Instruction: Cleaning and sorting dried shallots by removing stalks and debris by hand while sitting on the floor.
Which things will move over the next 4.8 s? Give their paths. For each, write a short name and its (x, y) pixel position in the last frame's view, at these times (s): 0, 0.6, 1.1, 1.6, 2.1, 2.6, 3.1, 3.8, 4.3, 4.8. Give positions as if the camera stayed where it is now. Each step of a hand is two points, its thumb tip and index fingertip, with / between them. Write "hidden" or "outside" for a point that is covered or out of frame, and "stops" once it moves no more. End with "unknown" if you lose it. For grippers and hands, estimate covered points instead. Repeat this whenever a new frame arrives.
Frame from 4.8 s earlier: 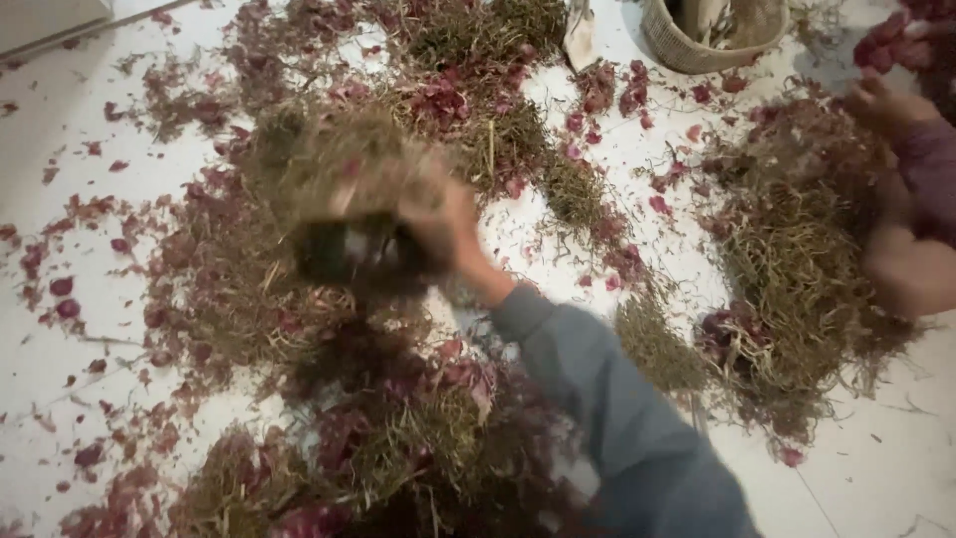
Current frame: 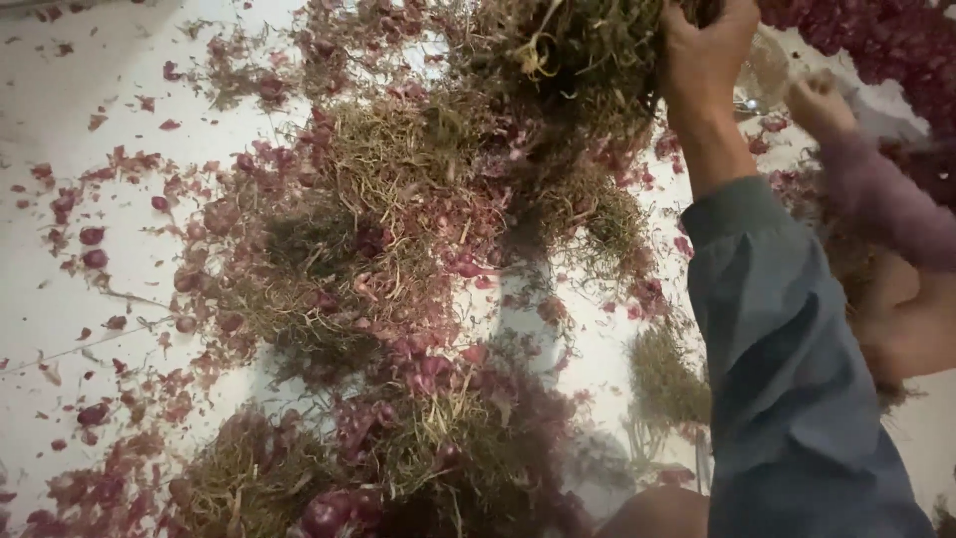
clump of dried shallot stalks: (586, 45) (518, 127) (509, 156) stops
yellow rubber band: hidden hidden hidden hidden hidden hidden hidden (636, 434) outside outside
right hand: (664, 3)/outside (496, 230)/(493, 204) (512, 223)/(514, 218) (647, 412)/(643, 406) (702, 471)/(688, 455) (631, 465)/(626, 451) (600, 431)/(608, 442) (631, 443)/(627, 423) outside outside

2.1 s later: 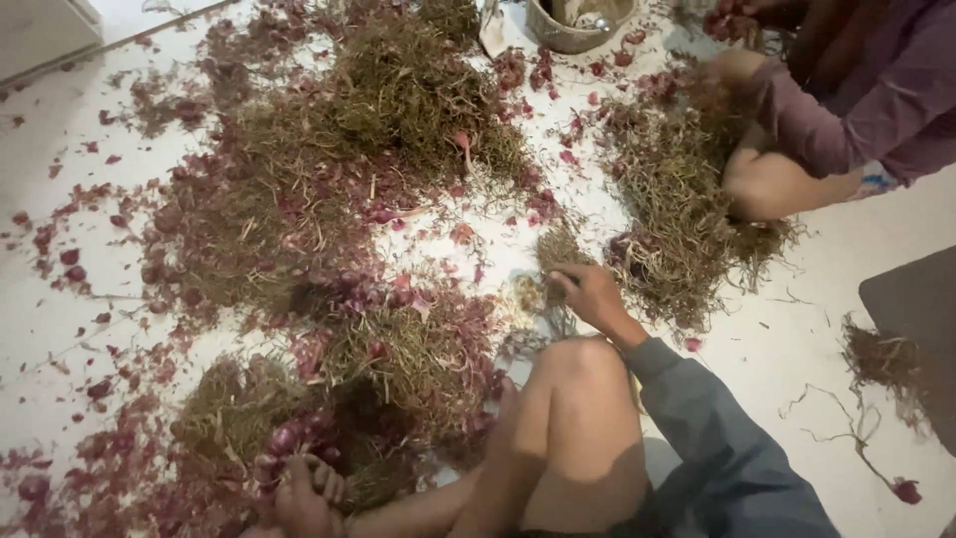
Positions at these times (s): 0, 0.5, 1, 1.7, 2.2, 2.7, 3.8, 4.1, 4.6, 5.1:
bunch of red shallots: (296, 445) (291, 454) (302, 459) (307, 449) (302, 473) (322, 480) (341, 485) (342, 484) (333, 473) (328, 477)
yellow rubber band: hidden hidden hidden (502, 267) (382, 451) (381, 457) (373, 496) (372, 496) (370, 478) hidden
left hand: (292, 456)/(315, 463) (294, 457)/(314, 466) (307, 461)/(330, 472) (314, 453)/(333, 464) (302, 484)/(324, 498) (336, 500)/(353, 513) (364, 501)/(380, 515) (367, 500)/(381, 517) (344, 489)/(360, 502) (354, 486)/(371, 498)
right hand: (556, 279)/(548, 273) (516, 301)/(514, 294) (500, 291)/(510, 299) (500, 274)/(495, 260) (385, 436)/(369, 425) (379, 451)/(364, 418) (374, 505)/(336, 431) (383, 505)/(332, 430) (374, 479)/(354, 402) (367, 504)/(353, 464)

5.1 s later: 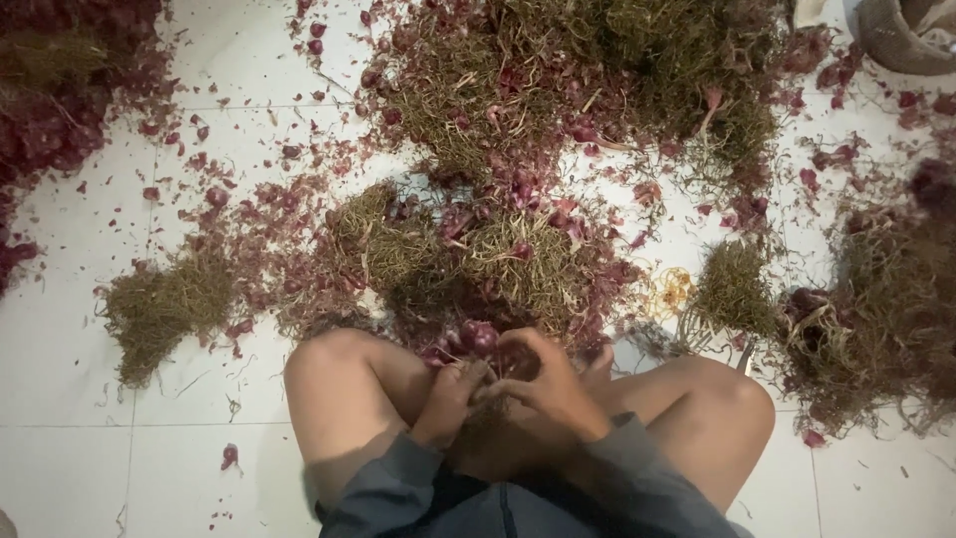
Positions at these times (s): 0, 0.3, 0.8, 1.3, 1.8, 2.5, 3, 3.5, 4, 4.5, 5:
bunch of red shallots: (468, 345) (470, 347) (471, 346) (469, 345) (465, 345) (459, 350) (463, 353) (461, 351) (463, 339) (459, 333) (458, 326)
left hand: (480, 365)/(489, 384) (481, 367)/(490, 387) (484, 365)/(492, 389) (481, 363)/(492, 380) (476, 365)/(470, 394) (476, 378)/(462, 397) (479, 378)/(466, 395) (477, 376)/(466, 391) (470, 372)/(466, 371) (456, 365)/(450, 353) (441, 335)/(425, 338)
right hand: (491, 387)/(494, 348) (488, 391)/(492, 349) (488, 387)/(491, 351) (492, 376)/(490, 361) (511, 361)/(499, 333) (498, 349)/(510, 291) (495, 367)/(490, 313) (492, 367)/(485, 323) (488, 369)/(475, 344) (479, 350)/(454, 339) (484, 338)/(477, 319)

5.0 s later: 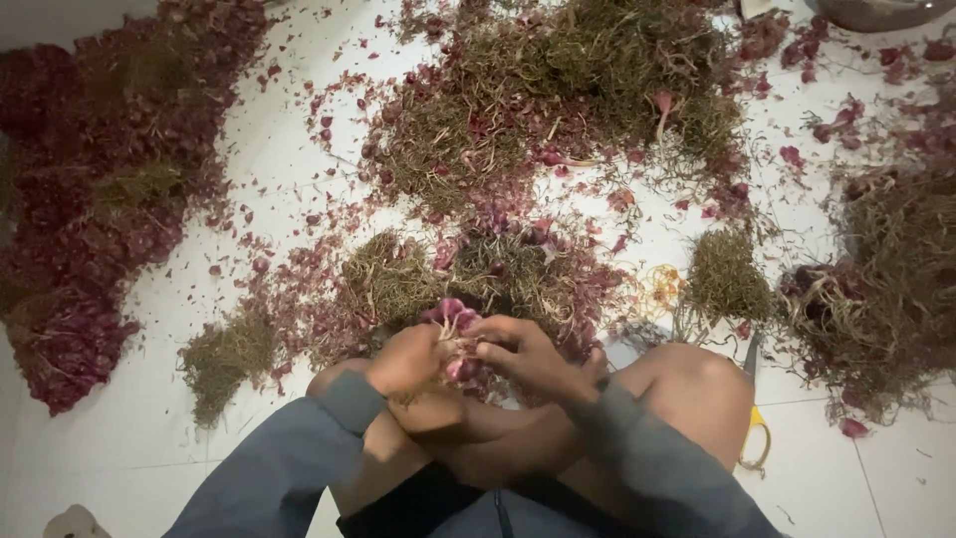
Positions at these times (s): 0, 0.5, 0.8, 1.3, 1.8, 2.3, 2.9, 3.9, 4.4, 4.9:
bunch of red shallots: (457, 344) (453, 345) (452, 344) (490, 289) (544, 353) (453, 361) (417, 319) (409, 336) (405, 326) (393, 313)
left hand: (448, 355)/(437, 361) (443, 367)/(429, 374) (436, 364)/(427, 371) (468, 310)/(464, 318) (461, 381)/(477, 357) (375, 385)/(402, 358) (346, 331)/(376, 285) (355, 315)/(382, 249) (346, 313)/(398, 223) (370, 313)/(368, 284)
right hand: (473, 350)/(466, 333) (463, 358)/(456, 342) (467, 345)/(463, 329) (453, 351)/(439, 338) (504, 311)/(509, 267) (470, 270)/(462, 265) (445, 251)/(434, 246) (421, 273)/(409, 267) (414, 278)/(406, 270) (405, 292)/(398, 272)

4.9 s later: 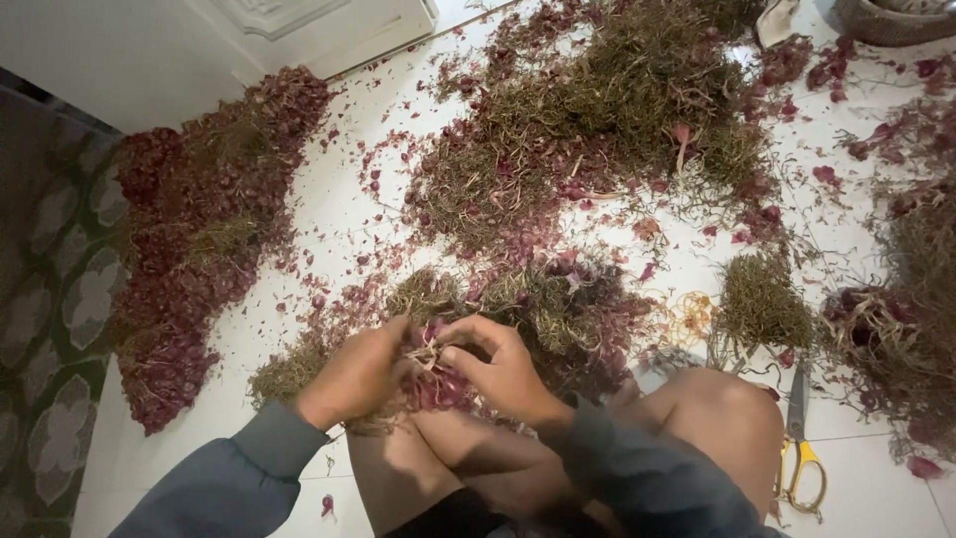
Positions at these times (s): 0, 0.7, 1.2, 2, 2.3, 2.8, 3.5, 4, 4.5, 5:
bunch of red shallots: (433, 374) (439, 379) (435, 365) (503, 376) (471, 423) (416, 332) (411, 345) (420, 337) (499, 383) (423, 354)
left hand: (412, 373)/(411, 346) (431, 374)/(429, 356) (412, 349)/(414, 350) (432, 382)/(453, 395) (414, 436)/(425, 427) (372, 335)/(367, 349) (372, 342)/(370, 331) (395, 325)/(388, 347) (442, 380)/(440, 403) (394, 375)/(393, 390)
right hand: (443, 355)/(437, 336) (443, 352)/(436, 337) (449, 349)/(442, 336) (437, 371)/(434, 393) (424, 324)/(419, 317) (439, 315)/(430, 301) (448, 328)/(433, 316) (455, 367)/(438, 347) (405, 414)/(401, 416) (461, 300)/(431, 264)

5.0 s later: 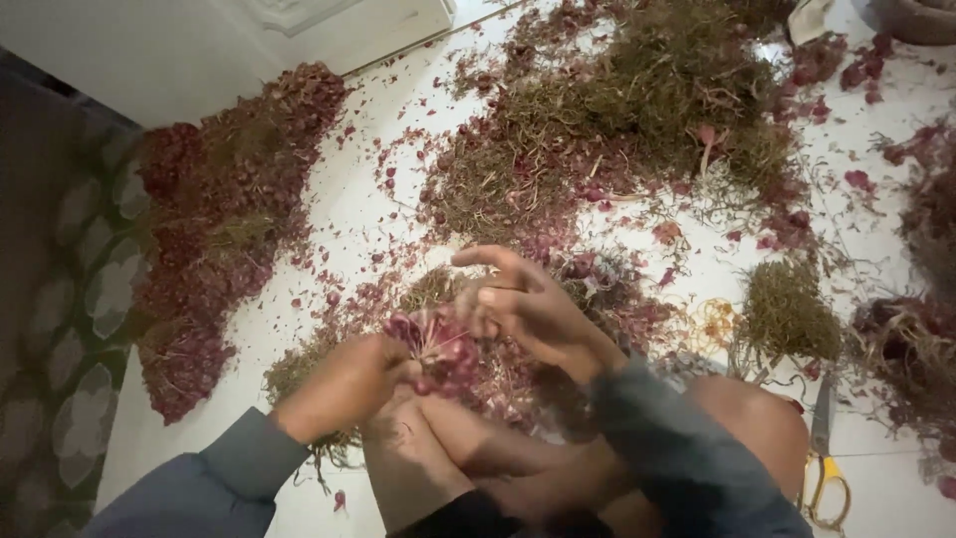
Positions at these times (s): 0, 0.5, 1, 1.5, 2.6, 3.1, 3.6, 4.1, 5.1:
bunch of red shallots: (436, 353) (452, 383) (452, 381) (438, 399) (435, 324) (517, 376) (457, 369) (423, 381) (422, 389)
left hand: (408, 373)/(405, 388) (422, 390)/(419, 408) (411, 384)/(415, 390) (415, 397)/(407, 414) (409, 327)/(407, 345) (468, 380)/(462, 407) (415, 385)/(430, 398) (402, 370)/(404, 400) (406, 360)/(406, 388)
right hand: (480, 300)/(449, 263) (488, 340)/(413, 299) (462, 291)/(435, 271) (462, 400)/(420, 344) (464, 413)/(458, 365) (426, 405)/(424, 370) (518, 350)/(466, 313) (459, 430)/(424, 379) (445, 427)/(401, 369)

